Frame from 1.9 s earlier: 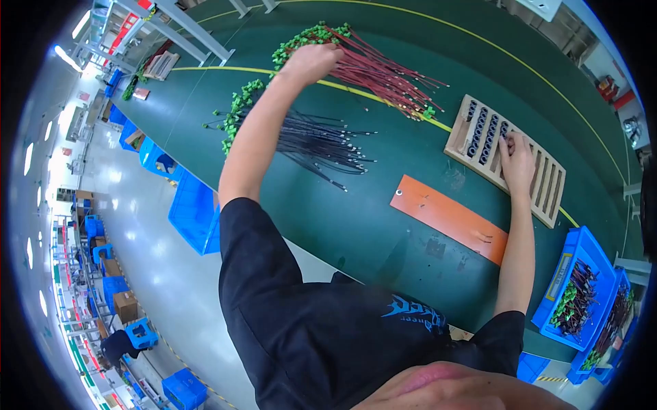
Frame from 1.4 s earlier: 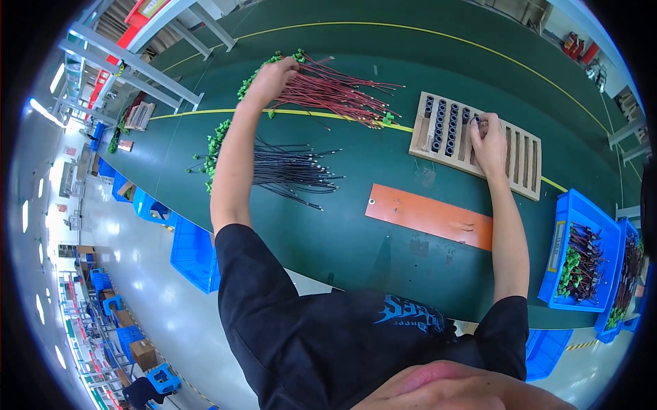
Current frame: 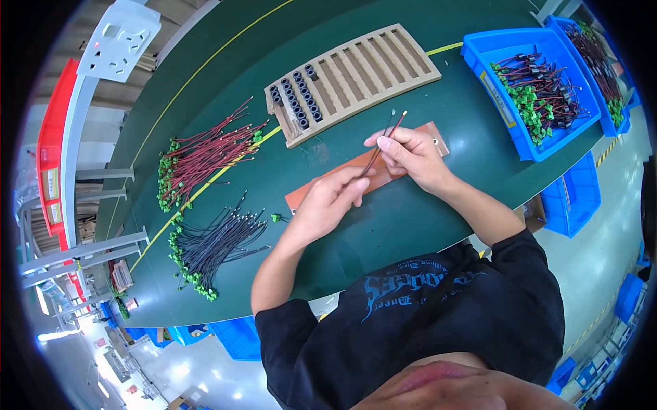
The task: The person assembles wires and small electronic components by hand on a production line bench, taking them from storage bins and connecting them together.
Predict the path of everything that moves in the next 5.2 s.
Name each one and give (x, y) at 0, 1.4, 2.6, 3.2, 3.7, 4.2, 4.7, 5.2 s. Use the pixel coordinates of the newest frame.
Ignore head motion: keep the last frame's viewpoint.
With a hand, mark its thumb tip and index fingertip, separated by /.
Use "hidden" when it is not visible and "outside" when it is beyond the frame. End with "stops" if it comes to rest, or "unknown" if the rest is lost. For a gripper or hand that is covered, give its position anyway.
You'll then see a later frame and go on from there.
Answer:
red and black wire pair with green connectors: (361, 174) (339, 181) (317, 199) (315, 200) (323, 196) stops
black ferrite ring core: hidden (390, 128) (330, 194) (326, 191) (333, 186) stops
left hand: (366, 182)/(372, 182) (354, 172)/(358, 178) (264, 224)/(267, 211) (265, 218)/(268, 212) (271, 213)/(273, 210) (269, 215)/(272, 214) (274, 222)/(266, 215) (275, 223)/(272, 216)
right hand: (382, 142)/(366, 145) (396, 110)/(383, 114) (331, 185)/(325, 193) (326, 183)/(321, 187) (333, 176)/(329, 180) (331, 174)/(328, 176) (329, 177)/(327, 179) (330, 171)/(328, 171)

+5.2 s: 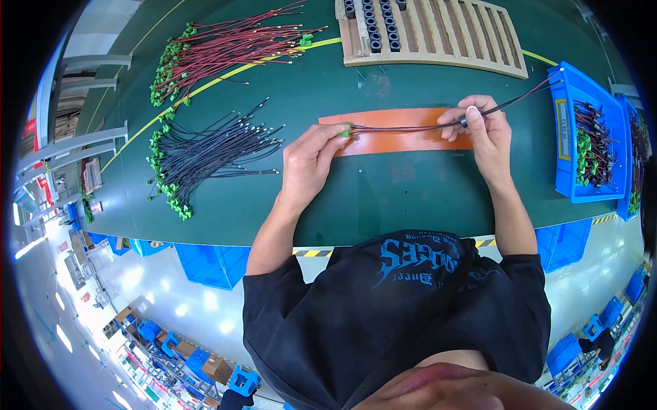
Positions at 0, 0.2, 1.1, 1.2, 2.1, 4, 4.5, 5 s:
red and black wire pair with green connectors: (439, 126) (439, 124) (465, 124) (467, 124) (439, 153) (422, 113) stops
black ferrite ring core: (463, 122) (463, 120) (485, 120) (490, 121) hidden (434, 107) stops
left hand: (342, 141)/(343, 128) (347, 146)/(345, 132) (409, 140)/(411, 122) (417, 140)/(418, 127) (492, 135)/(513, 131) (417, 103)/(409, 99) stops
right hand: (471, 108)/(459, 105) (471, 106)/(460, 103) (495, 108)/(482, 100) (501, 106)/(486, 96) (467, 134)/(457, 126) (440, 96)/(431, 95) (444, 99)/(434, 98) (446, 97)/(435, 95)

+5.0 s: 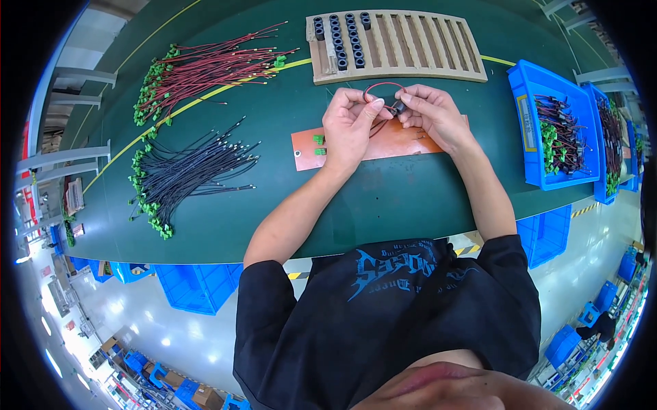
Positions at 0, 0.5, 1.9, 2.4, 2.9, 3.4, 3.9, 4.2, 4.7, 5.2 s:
red and black wire pair with green connectors: (387, 111) (393, 114) (400, 105) (401, 105) (401, 103) (402, 101) (411, 103) (417, 107) (422, 113) (421, 122)
black ferrite ring core: (398, 107) (403, 109) (410, 107) (407, 108) (408, 107) (409, 106) (416, 111) (421, 120) (427, 123) (427, 115)
left hand: (378, 101)/(370, 101) (383, 103)/(373, 100) (394, 113)/(386, 110) (396, 116)/(388, 114) (393, 111)/(384, 112) (394, 110)/(386, 110) (401, 111)/(392, 107) (408, 125)/(398, 121) (421, 137)/(411, 133) (430, 130)/(420, 121)
right hand: (405, 96)/(397, 96) (411, 98)/(402, 98) (421, 107)/(423, 99) (417, 100)/(419, 95) (418, 106)/(417, 98) (424, 102)/(422, 97) (432, 106)/(425, 104) (434, 110)/(429, 112) (439, 117)/(432, 110) (437, 114)/(436, 113)

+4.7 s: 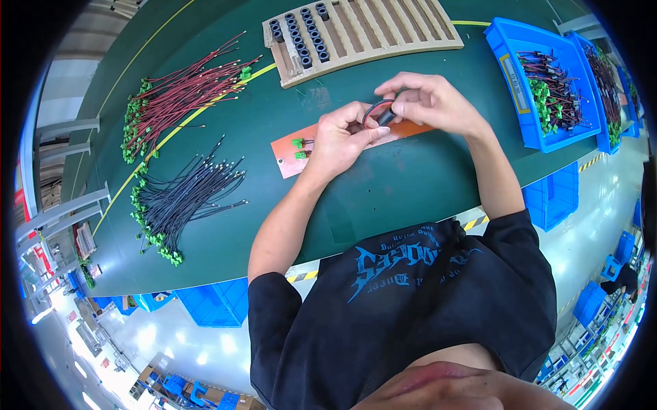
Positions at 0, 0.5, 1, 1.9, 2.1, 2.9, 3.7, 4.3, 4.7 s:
red and black wire pair with green connectors: (378, 109) (379, 119) (390, 109) (395, 91) (394, 94) (388, 96) (373, 111) (369, 112) (368, 115)
black ferrite ring core: (386, 118) (384, 110) (392, 106) (394, 91) (395, 93) (387, 96) (385, 105) (381, 106) (380, 110)
left hand: (384, 134)/(373, 133) (392, 124)/(378, 118) (404, 118)/(406, 97) (419, 89)/(417, 85) (421, 90)/(418, 86) (412, 89)/(414, 88) (390, 117)/(385, 103) (380, 123)/(377, 100) (382, 120)/(379, 108)
right hand: (394, 111)/(388, 103) (395, 106)/(396, 104) (439, 87)/(432, 88) (430, 81)/(422, 82) (431, 81)/(422, 81) (424, 81)/(415, 95) (419, 92)/(414, 91) (415, 93)/(408, 93) (411, 100)/(403, 99)

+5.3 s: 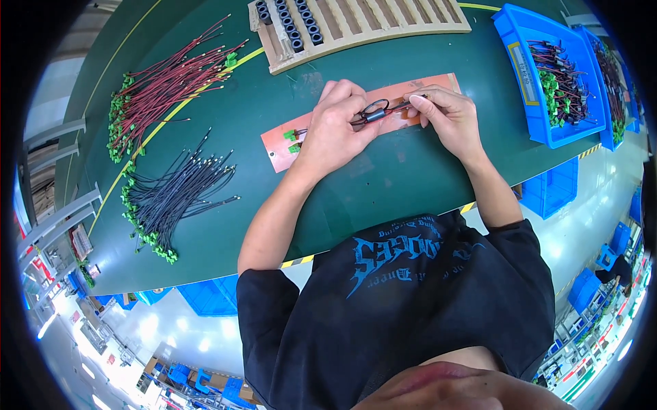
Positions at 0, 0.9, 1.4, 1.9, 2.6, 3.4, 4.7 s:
red and black wire pair with green connectors: (365, 118) (394, 102) (399, 101) (376, 113) (376, 115) (379, 107) (380, 109)
black ferrite ring core: (375, 115) (398, 100) (406, 97) (387, 108) (387, 110) (390, 103) (391, 104)
left hand: (375, 121)/(370, 110) (396, 109)/(392, 96) (319, 136)/(313, 115) (288, 139)/(298, 124) (293, 154)/(296, 144) (287, 138)/(292, 133) (309, 151)/(298, 127)
right hand: (414, 99)/(408, 99) (459, 84)/(458, 84) (464, 83)/(463, 81) (452, 90)/(451, 86) stops

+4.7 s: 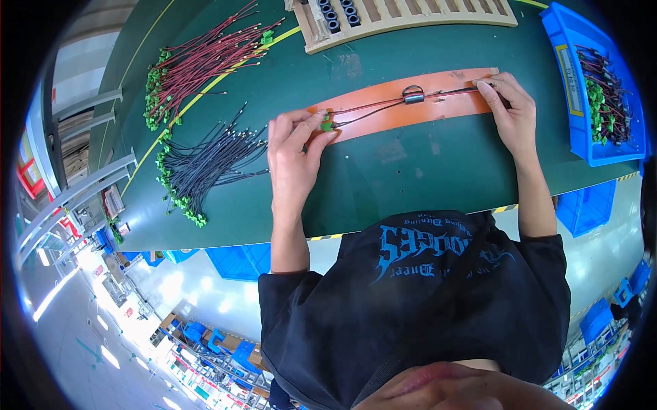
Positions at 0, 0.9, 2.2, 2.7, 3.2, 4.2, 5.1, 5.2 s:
red and black wire pair with green connectors: (402, 100) (448, 90) (462, 81) (460, 83) (465, 82) (454, 85) (461, 95) (461, 94)
black ferrite ring core: (414, 96) (443, 89) (463, 80) (460, 82) (467, 82) (460, 84) (465, 94) (464, 94)
left hand: (330, 136)/(321, 113) (448, 97)/(445, 81) (464, 86)/(465, 75) (464, 90)/(464, 77) (467, 88)/(469, 78) (462, 89)/(461, 75) (511, 94)/(498, 92) (509, 91)/(495, 89)
right hand: (481, 87)/(480, 82) (505, 80)/(509, 83) (512, 73)/(515, 74) (508, 73)/(506, 71) (509, 75)/(506, 75) (511, 70)/(511, 71) (518, 79)/(518, 81) (518, 78)/(518, 81)

